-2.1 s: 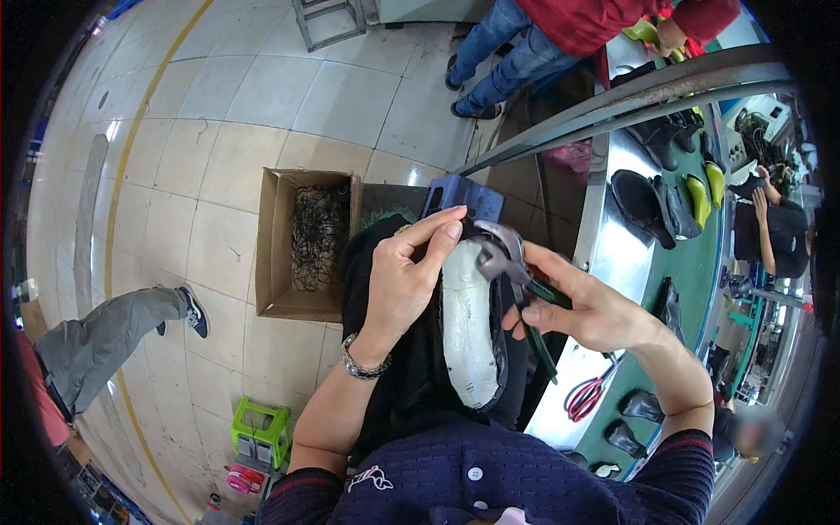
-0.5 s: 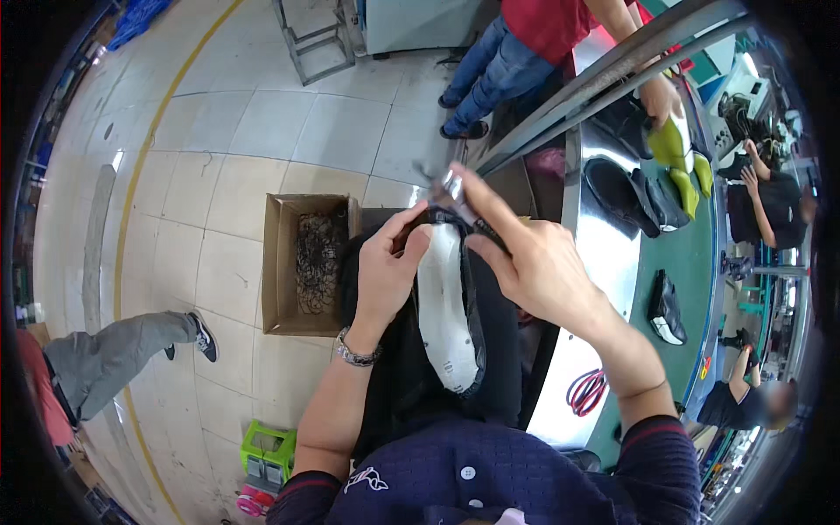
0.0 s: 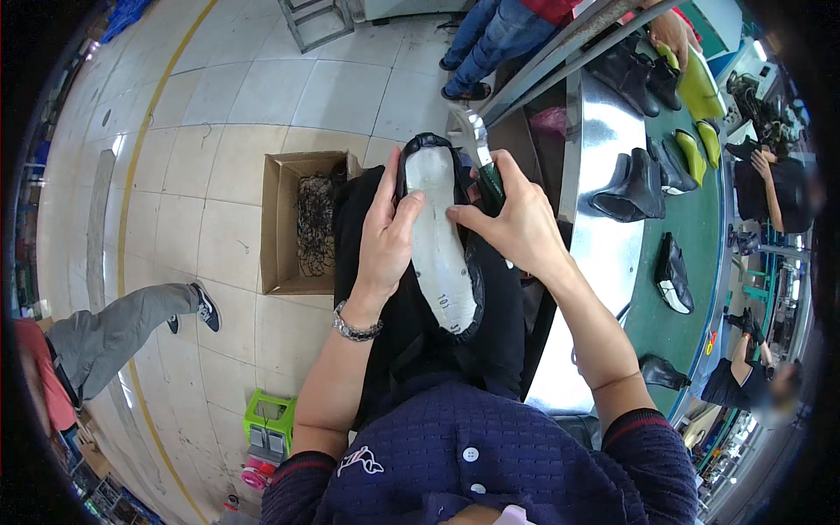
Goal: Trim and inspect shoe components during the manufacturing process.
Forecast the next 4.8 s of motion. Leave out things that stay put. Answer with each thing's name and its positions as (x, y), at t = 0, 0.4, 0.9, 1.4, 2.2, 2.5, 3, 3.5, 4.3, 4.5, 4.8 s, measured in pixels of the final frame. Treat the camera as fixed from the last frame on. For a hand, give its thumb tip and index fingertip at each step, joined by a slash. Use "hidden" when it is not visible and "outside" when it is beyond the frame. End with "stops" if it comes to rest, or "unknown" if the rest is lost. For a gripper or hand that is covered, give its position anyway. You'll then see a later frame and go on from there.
black ankle boot on a last with white insole: (440, 236) (442, 241) (442, 235) (439, 232) (444, 256) (436, 253) (429, 249) (435, 233) (435, 228) (429, 256) (474, 228)
green-handled lasting pliers: (483, 164) (467, 162) (490, 139) (441, 270) (424, 188) (423, 180) (423, 212) (474, 272) (416, 262) (405, 256) (505, 209)
left hand: (418, 193)/(397, 154) (418, 194)/(401, 156) (429, 250)/(396, 230) (417, 275)/(404, 261) (431, 219)/(411, 182) (427, 219)/(408, 180) (433, 240)/(413, 187) (388, 251)/(414, 218) (411, 273)/(411, 226) (411, 271)/(409, 229) (478, 303)/(465, 267)
right hand: (458, 220)/(486, 175) (464, 206)/(475, 161) (474, 169)/(490, 145) (499, 296)/(447, 248) (468, 224)/(400, 176) (461, 198)/(394, 151) (465, 232)/(411, 177) (513, 280)/(428, 283) (468, 270)/(387, 237) (459, 275)/(390, 232) (517, 241)/(506, 179)

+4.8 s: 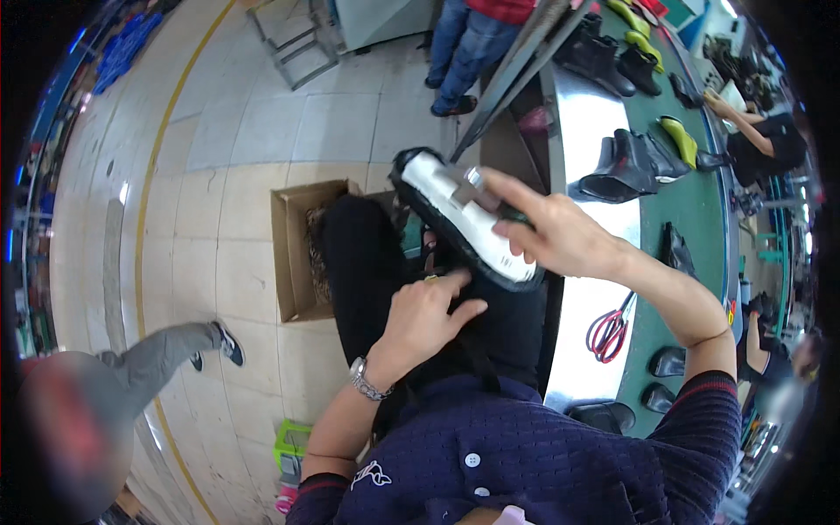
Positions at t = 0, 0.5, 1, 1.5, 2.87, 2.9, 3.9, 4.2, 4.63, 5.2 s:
black ankle boot on a last with white insole: (462, 223) (487, 158) (483, 158) (486, 162) (473, 159) (473, 160) (479, 161) (487, 160) (485, 154) (482, 151)
green-handled lasting pliers: (488, 201) (572, 192) (534, 166) (530, 161) (509, 124) (513, 117) (502, 199) (506, 196) (488, 148) (475, 135)
left hand: (479, 295)/(463, 264) (494, 128)/(472, 133) (479, 199)/(471, 115) (480, 197)/(479, 143) (481, 188)/(478, 142) (482, 189)/(479, 142) (421, 171)/(423, 157) (452, 199)/(450, 144) (448, 187)/(450, 143) (424, 205)/(424, 149)
right hand: (504, 228)/(485, 173) (564, 201)/(561, 169) (528, 182)/(516, 154) (548, 193)/(529, 143) (529, 159)/(520, 104) (527, 152)/(524, 93) (498, 218)/(490, 181) (505, 215)/(495, 178) (510, 174)/(492, 117) (484, 180)/(481, 116)

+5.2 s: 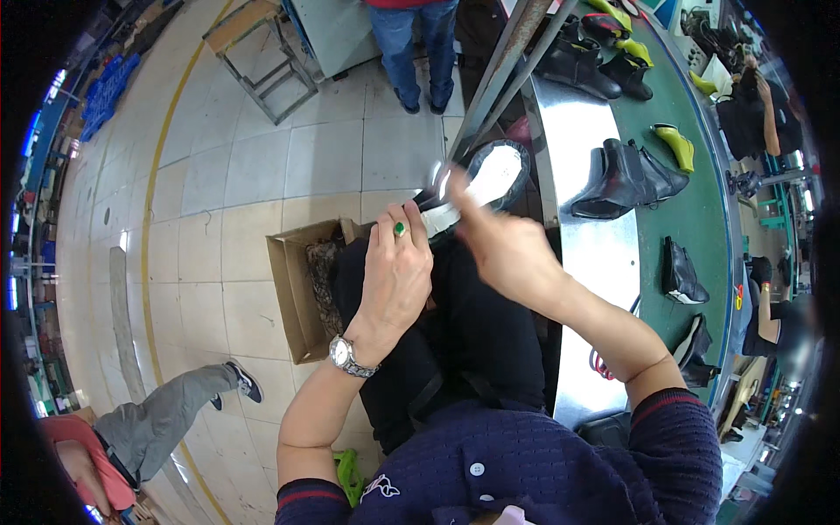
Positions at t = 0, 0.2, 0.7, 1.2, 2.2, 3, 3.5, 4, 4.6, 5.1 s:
black ankle boot on a last with white insole: (466, 194) (459, 200) (454, 203) (464, 282) (455, 335) (446, 368) (446, 353) stops
green-handled lasting pliers: (453, 190) (437, 196) (574, 254) (584, 266) (584, 280) (584, 280) (580, 294) (504, 388) (498, 381) (496, 372)
left hand: (415, 256)/(406, 203) (413, 260)/(405, 210) (456, 227)/(477, 155) (403, 234)/(460, 230) (420, 381)/(480, 413) (450, 331)/(436, 309) (446, 317)/(440, 308) (453, 328)/(446, 318) (454, 323)/(445, 316) (439, 314)/(438, 300)
right hand: (468, 232)/(458, 166) (459, 232)/(441, 166) (558, 280)/(574, 233) (574, 294)/(588, 260) (463, 269)/(424, 306) (608, 275)/(615, 265) (565, 294)/(561, 283) (483, 382)/(519, 409) (478, 386)/(523, 407) (480, 381)/(516, 396)

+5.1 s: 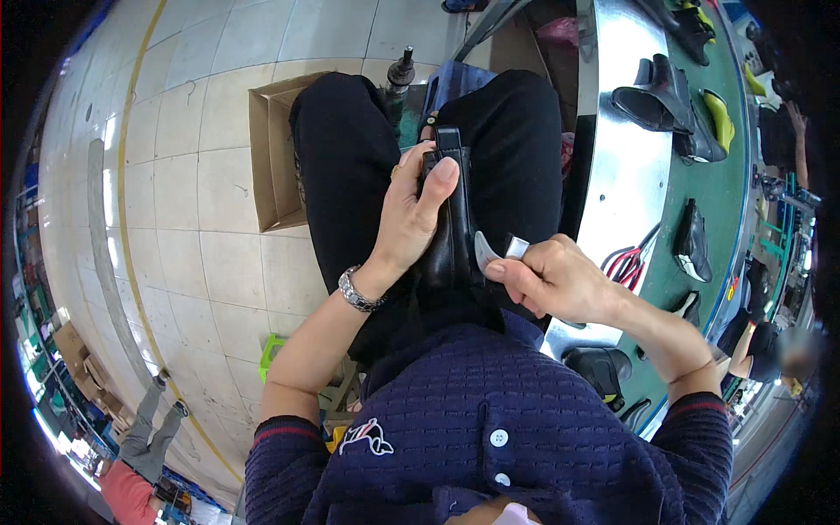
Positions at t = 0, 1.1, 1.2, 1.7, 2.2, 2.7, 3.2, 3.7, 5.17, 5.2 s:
black ankle boot on a last with white insole: (450, 223) (449, 197) (450, 206) (453, 238) (492, 249) (604, 187) (677, 370) hidden hidden hidden
green-handled lasting pliers: (509, 262) (504, 237) (511, 250) (500, 272) (626, 214) (622, 232) stops
black Chelsea boot with red stripe: (654, 98) (654, 98) (654, 98) (654, 98) (654, 98) (654, 98) (654, 98) (654, 98) (646, 47) (643, 45)
left hand: (449, 166)/(446, 156) (449, 134)/(455, 155) (448, 139)/(453, 157) (429, 169)/(449, 163) (435, 124)/(503, 205) (650, 64)/(684, 170) (779, 394)/(746, 448) unknown
right hand: (491, 267)/(525, 301) (482, 248)/(523, 267) (488, 247)/(520, 286) (483, 283)/(531, 298) (614, 217)/(622, 211) (625, 267)/(585, 177) (683, 380)/(673, 364) (679, 282)/(660, 293) (663, 79)/(687, 74) (650, 73)/(678, 66)

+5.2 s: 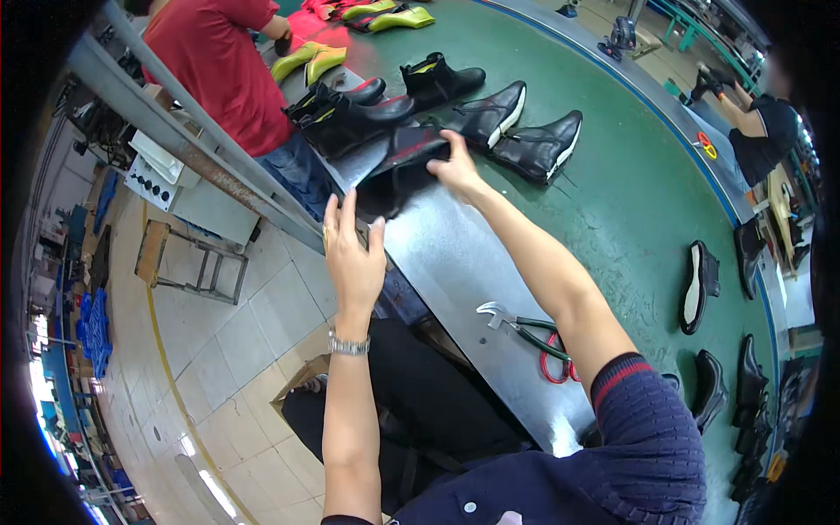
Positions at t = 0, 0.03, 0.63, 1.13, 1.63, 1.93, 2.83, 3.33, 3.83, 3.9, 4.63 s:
black ankle boot on a last with white insole: (541, 147) (541, 147) (541, 147) (534, 159) (554, 187) (516, 226) (299, 441) (347, 438) (361, 426) (349, 435) (303, 447)
thin black tie: hidden hidden hidden hidden hidden hidden (369, 469) (401, 482) (409, 476) (401, 480) (271, 433)
left hand: (376, 223)/(348, 192) (379, 234)/(353, 202) (370, 321)/(361, 302) (398, 358)/(390, 336) (405, 390)/(396, 370) (460, 351)/(432, 309) (366, 452)/(300, 411) (401, 459)/(343, 416) (405, 464)/(348, 412) (409, 463)/(349, 410) (278, 449)/(296, 434)
right hand: (437, 161)/(443, 126) (430, 170)/(435, 129) (539, 167)/(525, 148) (566, 153)/(542, 137) (570, 221)/(583, 184) (532, 225)/(545, 190) (385, 436)/(341, 402) (408, 455)/(363, 426) (392, 462)/(358, 414) (387, 453)/(356, 406) (545, 338)/(546, 303)

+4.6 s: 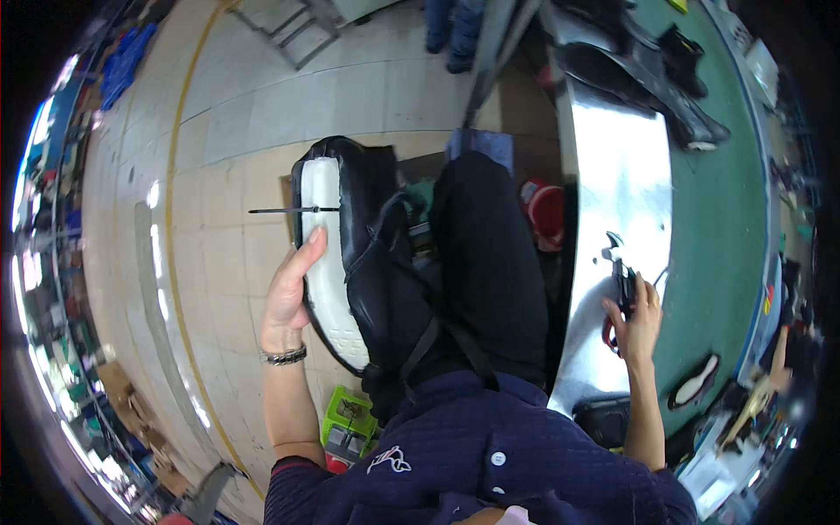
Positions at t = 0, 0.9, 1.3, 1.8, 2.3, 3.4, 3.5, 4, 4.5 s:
green-handled lasting pliers: (621, 273) (621, 273) (621, 273) (621, 273) (621, 273) (584, 202) (568, 181) (505, 126) (489, 111)
black ankle boot on a last with white insole: (344, 249) (393, 234) (399, 231) (402, 233) (398, 239) (447, 122) (440, 122) (439, 125) (449, 123)
red-handled scissors: (619, 328) (639, 297) (446, 298) (508, 272) (636, 296) stops
thin black tie: (304, 210) (374, 187) (377, 190) (380, 177) (188, 204) hidden hidden hidden hidden
left hand: (304, 236)/(332, 227) (353, 237)/(359, 262) (384, 226)/(349, 199) (372, 188)/(357, 158) (179, 214)/(183, 197) (451, 81)/(435, 95) (442, 71)/(425, 86) (455, 171)/(414, 85) (460, 168)/(438, 108)
right hand: (615, 298)/(638, 272) (644, 313)/(629, 300) (487, 283)/(458, 328) (520, 273)/(527, 306) (631, 311)/(648, 302) (588, 215)/(581, 175) (564, 198)/(554, 142) (505, 156)/(490, 108) (534, 150)/(506, 99)

